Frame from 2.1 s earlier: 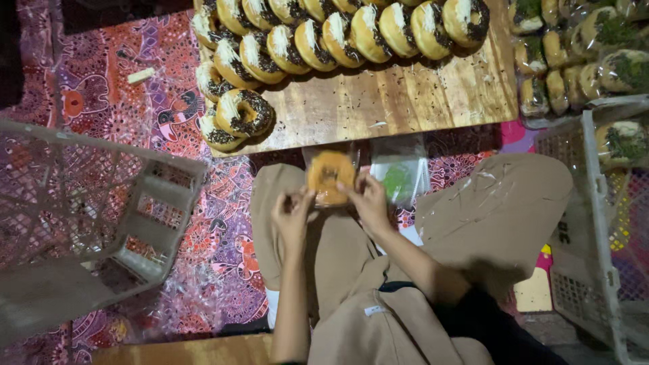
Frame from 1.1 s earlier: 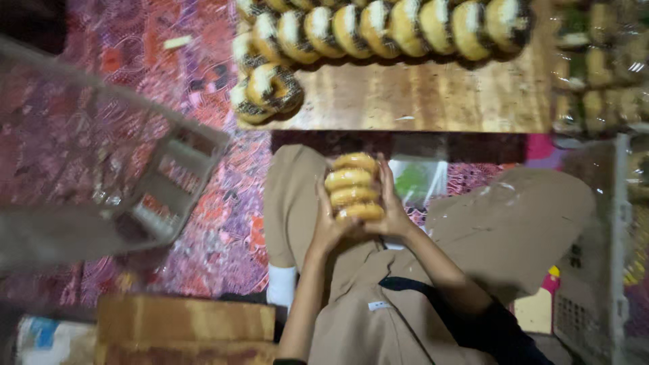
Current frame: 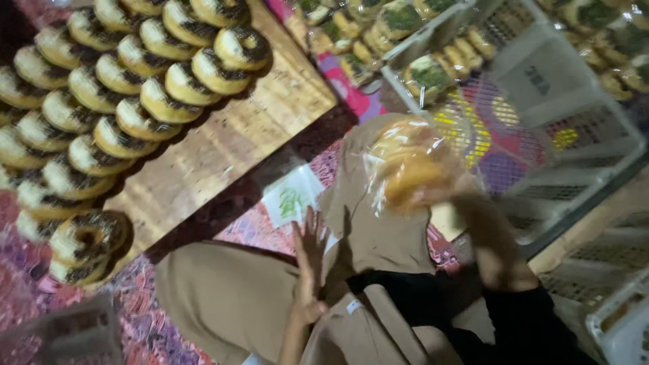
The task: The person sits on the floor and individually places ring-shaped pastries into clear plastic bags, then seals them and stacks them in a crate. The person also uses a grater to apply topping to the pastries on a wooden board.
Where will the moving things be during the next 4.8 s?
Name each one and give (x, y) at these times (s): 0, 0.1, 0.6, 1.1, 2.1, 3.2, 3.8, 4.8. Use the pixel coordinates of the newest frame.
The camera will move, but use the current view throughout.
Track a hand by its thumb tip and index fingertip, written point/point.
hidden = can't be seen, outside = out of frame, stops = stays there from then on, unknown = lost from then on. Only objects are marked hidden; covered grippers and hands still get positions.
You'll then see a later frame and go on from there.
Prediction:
stack of bagged donuts: (408, 164) (464, 118) (439, 107) (455, 116) stops
chocolate and cheese topped donut: (89, 237) (89, 237) (89, 237) (89, 237) (89, 237) (174, 169) (192, 259) (250, 272)
clear plastic bag with green logo: hidden hidden hidden (290, 197) (263, 221) (167, 287) (181, 265) (246, 284)
left hand: (315, 306)/(287, 230) (314, 294)/(289, 223) (261, 279)/(263, 244) (286, 215)/(264, 208) (288, 229)/(259, 212) (125, 328)/(136, 294) (157, 294)/(142, 252) (241, 301)/(225, 295)
right hand: (408, 188)/(422, 130) (447, 142)/(487, 90) (419, 128)/(437, 100) (310, 193)/(303, 182) (277, 222)/(250, 204) (172, 200)/(185, 157) (210, 286)/(169, 239) (257, 273)/(235, 253)

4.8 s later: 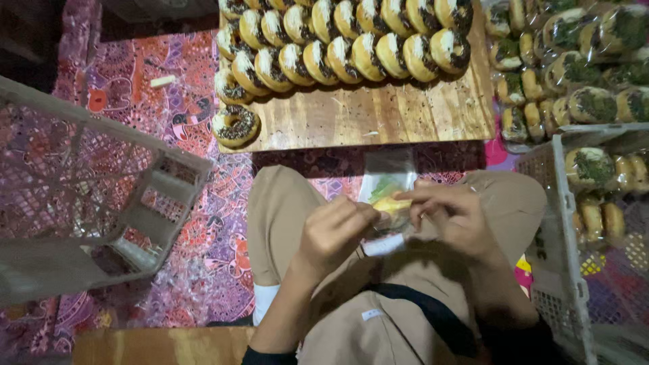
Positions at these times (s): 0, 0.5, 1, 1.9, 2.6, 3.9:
chocolate and cheese topped donut: (388, 211) (336, 222) (306, 195) (329, 173) stops
chocolate and cheese topped donut: (235, 126) (235, 126) (235, 126) (235, 126) (235, 126) (333, 122)
clear plastic bag with green logo: (388, 216) (336, 225) (307, 197) (329, 174) stops
clear plastic bag with green logo: hidden hidden hidden (387, 178) (308, 158) (255, 186)
left hand: (371, 226)/(371, 212) (317, 210)/(315, 205) (289, 192)/(283, 194) (383, 177)/(380, 179) (259, 200)/(247, 186) (221, 191)/(233, 170)
right hand: (408, 213)/(402, 187) (415, 189)/(408, 167) (334, 192)/(334, 191) (388, 202)/(386, 197) (299, 202)/(287, 178) (337, 162)/(350, 87)

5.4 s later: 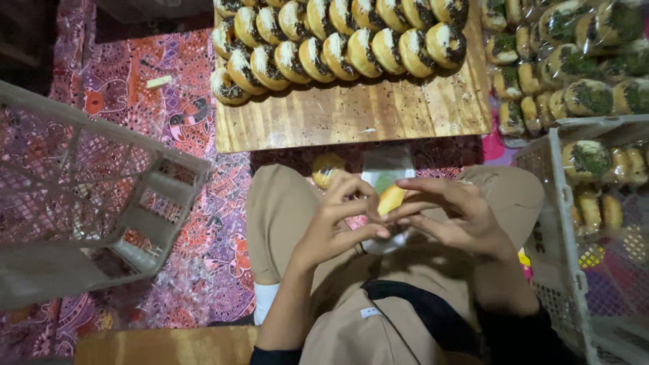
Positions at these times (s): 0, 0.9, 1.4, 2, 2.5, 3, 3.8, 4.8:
chocolate and cheese topped donut: (391, 201) (353, 236) (302, 193) (337, 167) (332, 164) stops
chocolate and cheese topped donut: (445, 46) (445, 46) (445, 46) (445, 46) (445, 46) (445, 46) (463, 110) (354, 170)
clear plastic bag with green logo: (388, 208) (354, 239) (303, 195) (338, 170) (333, 166) stops
clear plastic bag with green logo: hidden hidden hidden (385, 196) (385, 188) (408, 165) (308, 192) (338, 165)
left hand: (386, 238)/(376, 220) (320, 201)/(321, 204) (289, 201)/(282, 207) (329, 177)/(317, 163) (376, 179)/(358, 165) (382, 164)/(383, 140) (278, 181)/(295, 172) (323, 173)/(340, 137)
right hand: (411, 221)/(406, 185) (423, 201)/(416, 172) (329, 198)/(330, 202) (391, 182)/(394, 182) (385, 188)/(384, 183) (390, 204)/(405, 151) (461, 144)/(505, 88) (365, 198)/(381, 157)

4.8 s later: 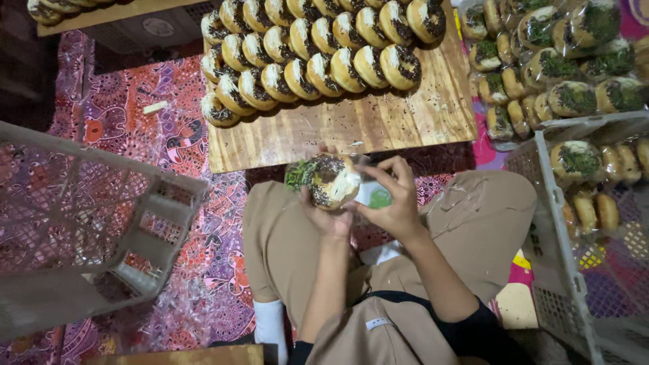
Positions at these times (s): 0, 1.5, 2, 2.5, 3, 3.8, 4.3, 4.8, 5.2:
chocolate and cheese topped donut: (333, 182) (324, 243) (290, 201) (316, 179) stops
chocolate and cheese topped donut: (401, 67) (401, 67) (401, 67) (401, 67) (401, 67) (421, 106) (368, 160) (344, 180) (324, 191)
clear plastic bag with green logo: (316, 178) (325, 247) (291, 203) (319, 182) stops
clear plastic bag with green logo: hidden hidden hidden (375, 205) (404, 174) (285, 202) (295, 178) (302, 179) (296, 178)
left hand: (301, 187)/(319, 150) (291, 220)/(293, 218) (271, 213)/(267, 215) (301, 185)/(289, 174) (414, 210)/(420, 193) (254, 194)/(267, 184) (263, 185)/(283, 162) (269, 183)/(284, 163) (298, 196)/(301, 149)
right hand: (345, 209)/(357, 168) (424, 193)/(416, 172) (319, 206)/(327, 198) (375, 192)/(379, 189) (394, 197)/(383, 178) (427, 132)/(456, 73) (369, 188)/(387, 139) (348, 210)/(352, 167) (334, 212)/(340, 166)

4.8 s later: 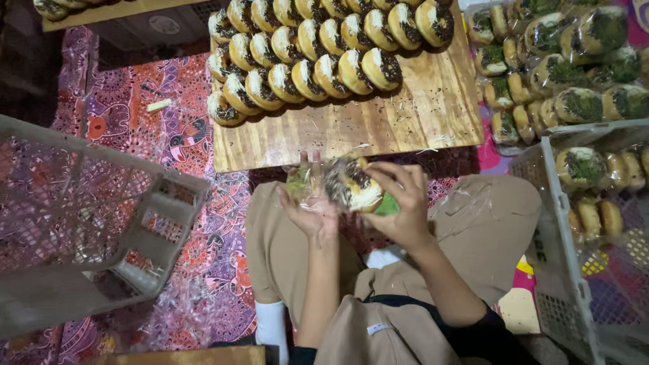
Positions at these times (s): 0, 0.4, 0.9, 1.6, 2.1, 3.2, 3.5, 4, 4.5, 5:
chocolate and cheese topped donut: (354, 186) (335, 196) (324, 180) (297, 216) (304, 218) (325, 215) (334, 216) (392, 283) (335, 236) (297, 229)
clear plastic bag with green logo: (311, 184) (307, 183) (325, 182) (295, 218) (302, 220) (325, 217) (332, 218) (394, 282) (335, 239) (299, 230)
left hand: (278, 186)/(294, 167) (309, 200)/(312, 154) (325, 188)/(341, 155) (289, 219)/(300, 193) (297, 221)/(308, 198) (327, 221)/(342, 199) (340, 225)/(360, 202) (376, 257)/(369, 247) (319, 253)/(323, 237) (265, 219)/(267, 225)
right hand: (357, 216)/(363, 173) (343, 217)/(351, 172) (367, 181)/(365, 170) (389, 203)/(385, 198) (389, 213)/(388, 207) (349, 221)/(346, 216) (350, 224)/(353, 215) (399, 249)/(390, 222) (427, 193)/(421, 174) (319, 208)/(319, 209)

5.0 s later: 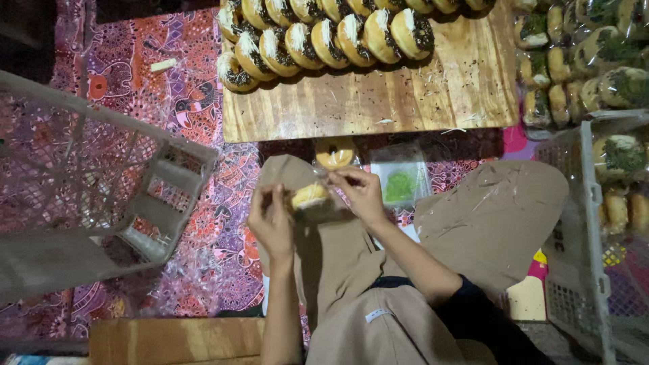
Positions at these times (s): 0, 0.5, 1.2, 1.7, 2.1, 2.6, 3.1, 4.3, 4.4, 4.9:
chocolate and cheese topped donut: hidden hidden (327, 167) (309, 231) (472, 187) hidden hidden hidden hidden hidden
chocolate and cheese topped donut: hidden hidden (325, 179) (314, 250) (472, 209) hidden hidden hidden hidden hidden
chocolate and cheese topped donut: (335, 152) (331, 166) (325, 191) (321, 268) (476, 231) outside hidden hidden hidden hidden
chocolate and cheese topped donut: (310, 199) (331, 173) (324, 213) (324, 283) (440, 252) outside outside stops
clear plastic bag with green logo: hidden hidden (327, 167) (309, 231) (472, 187) hidden hidden hidden hidden hidden
clear plastic bag with green logo: hidden hidden (325, 179) (314, 250) (472, 209) hidden hidden hidden hidden hidden
clear plastic bag with green logo: (336, 154) (332, 168) (325, 191) (321, 268) (477, 231) outside hidden hidden hidden hidden
clear plastic bag with green logo: (312, 200) (332, 175) (324, 213) (324, 283) (440, 252) outside outside stops
left hand: (278, 187)/(279, 193) (317, 179)/(303, 190) (315, 214)/(309, 183) (337, 296)/(336, 267) (410, 292)/(402, 214) (311, 198)/(305, 177) (313, 181)/(312, 172) (406, 206)/(399, 185) (405, 204)/(399, 189) (387, 192)/(368, 181)
right hand: (333, 177)/(333, 179) (342, 177)/(355, 170) (322, 220)/(343, 158) (330, 301)/(304, 264) (462, 255)/(494, 205) outside outside (432, 170)/(436, 169) (421, 174)/(437, 170) (426, 170)/(437, 166)

